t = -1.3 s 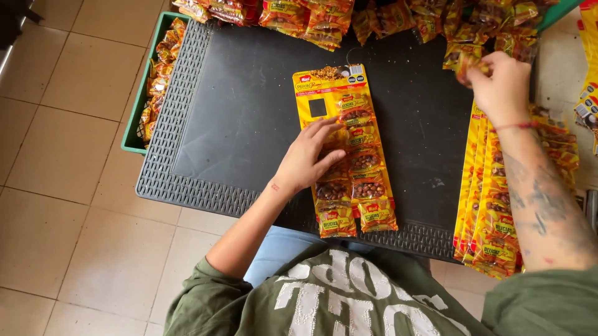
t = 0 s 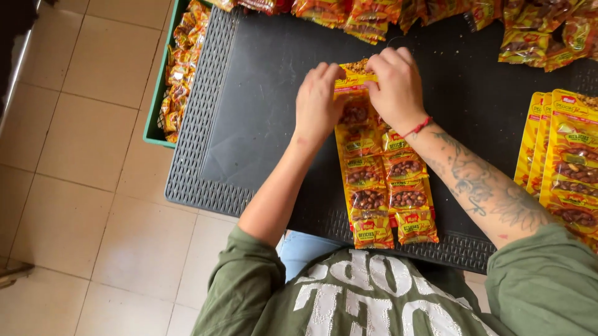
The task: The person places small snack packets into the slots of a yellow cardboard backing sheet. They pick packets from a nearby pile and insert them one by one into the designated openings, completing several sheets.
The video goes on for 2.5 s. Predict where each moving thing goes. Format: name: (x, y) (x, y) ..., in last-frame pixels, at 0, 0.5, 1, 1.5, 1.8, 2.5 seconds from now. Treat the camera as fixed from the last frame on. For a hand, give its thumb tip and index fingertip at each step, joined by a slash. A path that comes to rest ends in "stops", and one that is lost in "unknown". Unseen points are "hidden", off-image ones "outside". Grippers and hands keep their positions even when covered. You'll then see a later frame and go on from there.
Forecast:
yellow cardboard sheet with snack packets: (381, 154) (382, 149) (455, 201) (547, 227) (520, 220) outside
small yellow snack packet: (353, 101) (354, 112) (426, 152) (522, 177) (547, 168) outside
left hand: (340, 97)/(341, 82) (358, 103)/(330, 69) (404, 180)/(394, 144) (468, 195)/(460, 186) (470, 204)/(483, 215) (558, 205)/(553, 169)
right hand: (371, 79)/(372, 74) (393, 139)/(398, 107) (485, 253)/(516, 217) (578, 270)/outside (580, 300)/outside outside

